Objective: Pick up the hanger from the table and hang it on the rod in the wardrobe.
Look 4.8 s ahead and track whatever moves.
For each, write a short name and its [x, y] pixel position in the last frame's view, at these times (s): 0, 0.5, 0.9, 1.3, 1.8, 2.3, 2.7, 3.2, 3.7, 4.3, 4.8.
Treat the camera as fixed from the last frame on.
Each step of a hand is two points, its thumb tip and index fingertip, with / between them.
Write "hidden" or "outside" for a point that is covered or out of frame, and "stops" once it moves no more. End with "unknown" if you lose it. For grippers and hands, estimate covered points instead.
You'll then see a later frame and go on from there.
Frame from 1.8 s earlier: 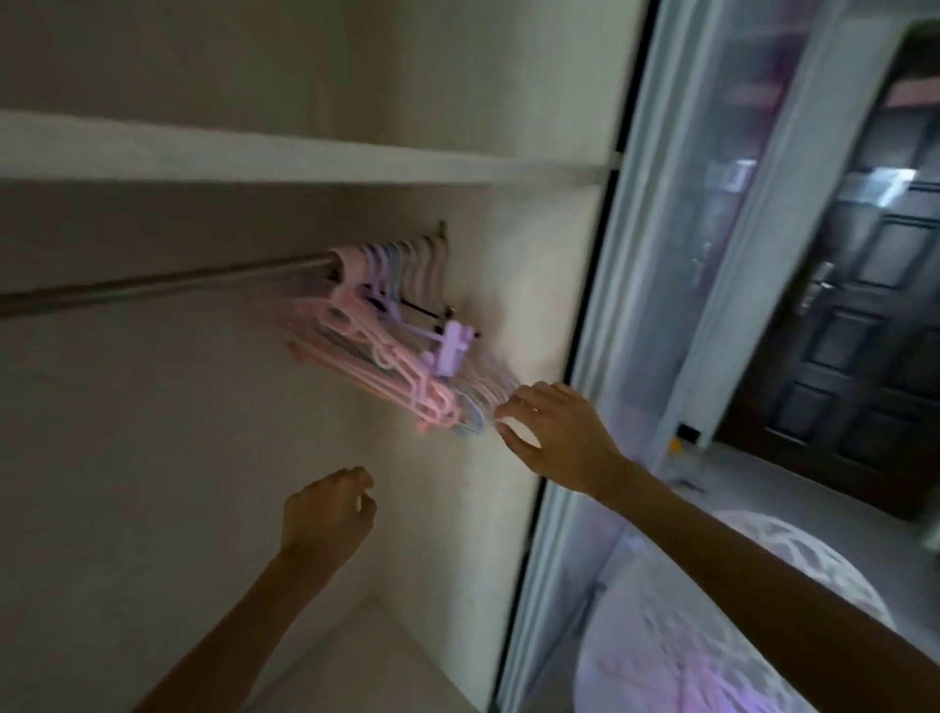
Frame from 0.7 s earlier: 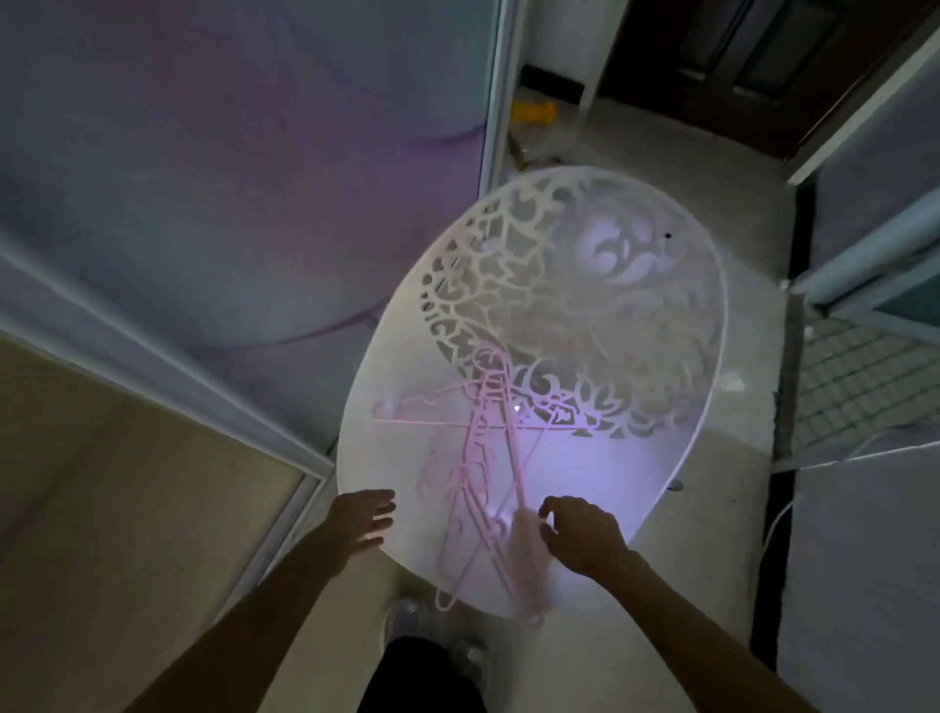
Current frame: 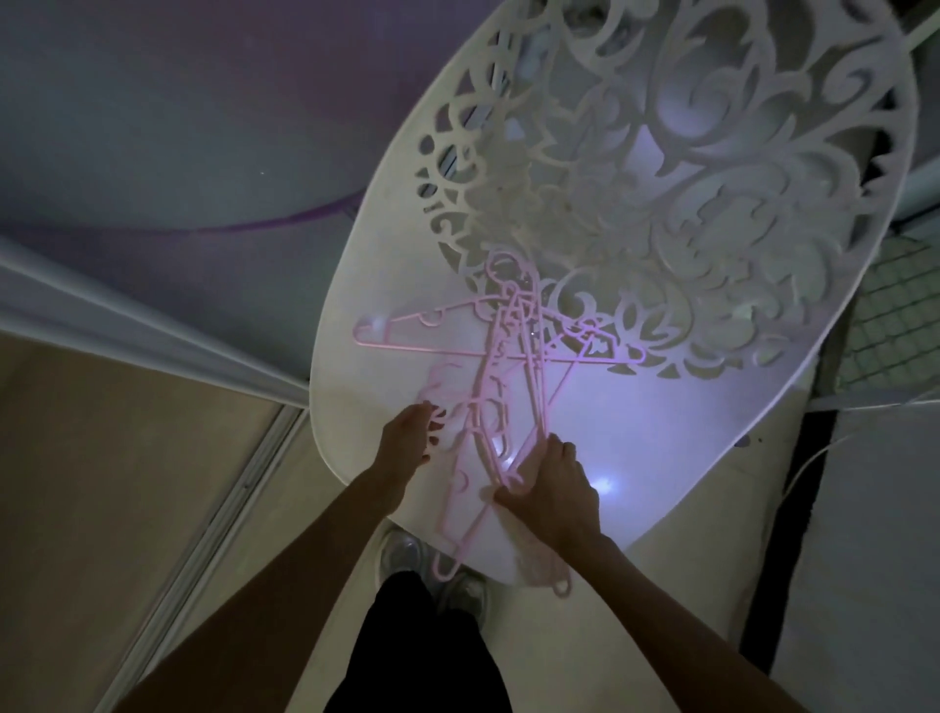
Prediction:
pink plastic hanger: [529, 434] [590, 440] [694, 483] hidden hidden hidden hidden hidden hidden hidden hidden
pale pink plastic hanger: [492, 412] [521, 466] [484, 472] outside hidden hidden hidden hidden hidden hidden hidden
left hand: [429, 404]/[443, 414] [471, 435]/[469, 415] [392, 450]/[393, 408] unknown
right hand: [486, 491]/[541, 446] [557, 481]/[587, 460] [704, 533]/[688, 508] unknown

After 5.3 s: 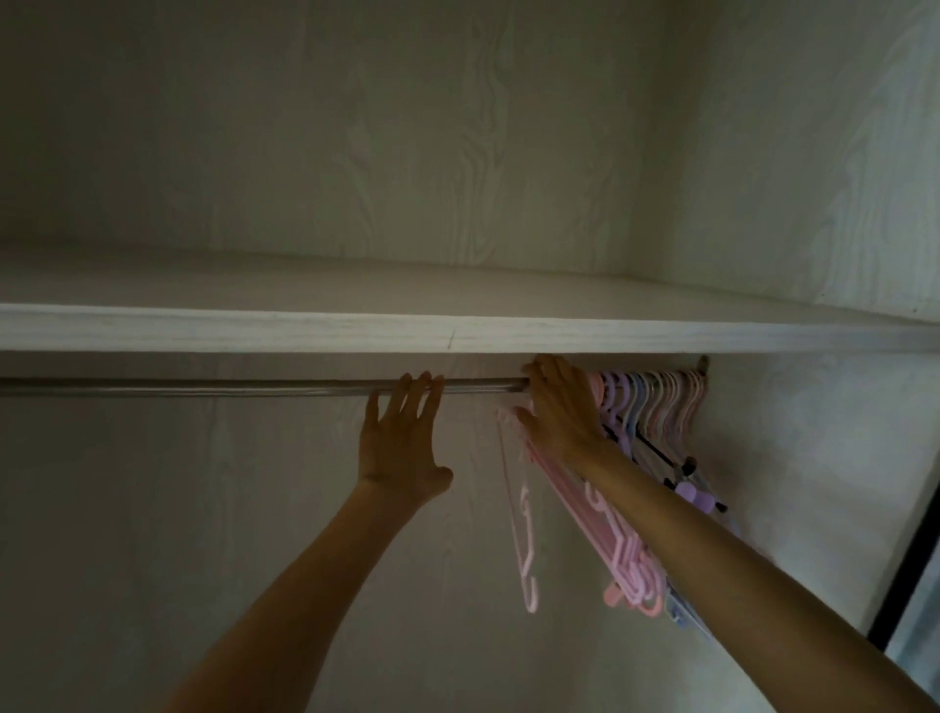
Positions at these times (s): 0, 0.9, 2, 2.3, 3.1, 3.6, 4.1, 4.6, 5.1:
pink plastic hanger: hidden hidden outside outside outside outside outside outside [571, 516]
pink plastic hanger: outside outside outside outside outside outside outside outside [356, 593]
left hand: [454, 459]/[437, 365] [606, 632]/[622, 600] outside outside outside outside outside [333, 666]/[329, 683] [377, 526]/[381, 535]
right hand: [517, 412]/[527, 371] [759, 618]/[742, 593] outside outside outside outside outside outside [521, 438]/[524, 478]

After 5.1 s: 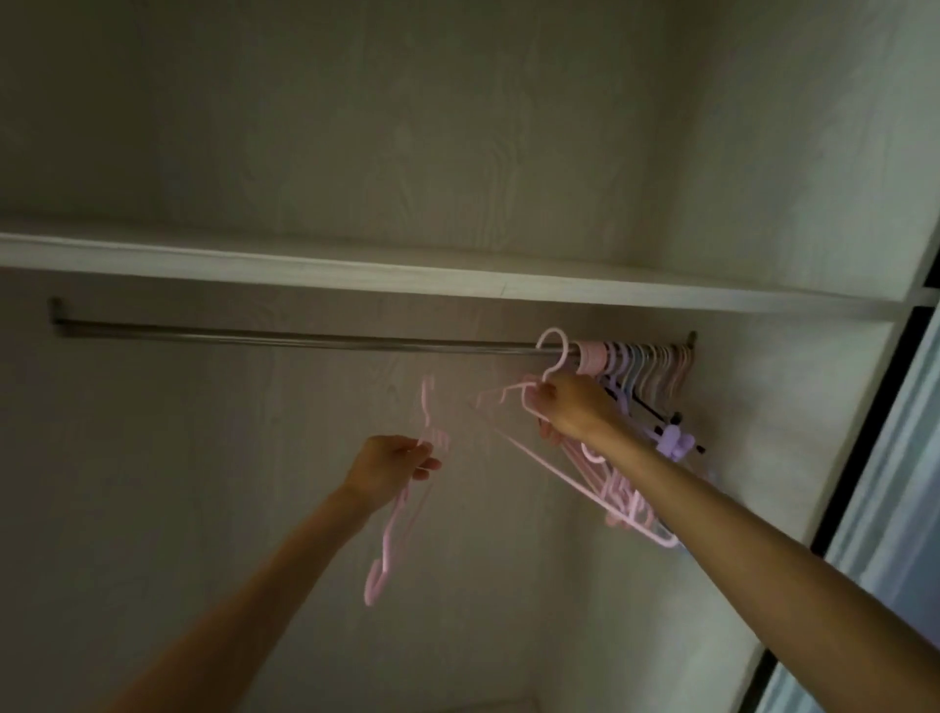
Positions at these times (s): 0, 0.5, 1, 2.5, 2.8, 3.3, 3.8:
pink plastic hanger: [576, 448] [549, 445] [538, 439] hidden hidden hidden hidden
pink plastic hanger: [407, 500] [384, 476] [388, 458] [532, 444] [530, 426] [531, 431] [569, 438]
left hand: [425, 447]/[426, 458] [408, 436]/[407, 446] [418, 424]/[418, 433] [491, 375]/[495, 372] [458, 380]/[460, 326] [460, 386]/[463, 327] [458, 392]/[463, 327]
right hand: [538, 386]/[539, 418] [520, 393]/[529, 398] [508, 363]/[506, 338] [530, 402]/[526, 428] [527, 405]/[531, 426] [521, 365]/[548, 346] [565, 385]/[569, 346]

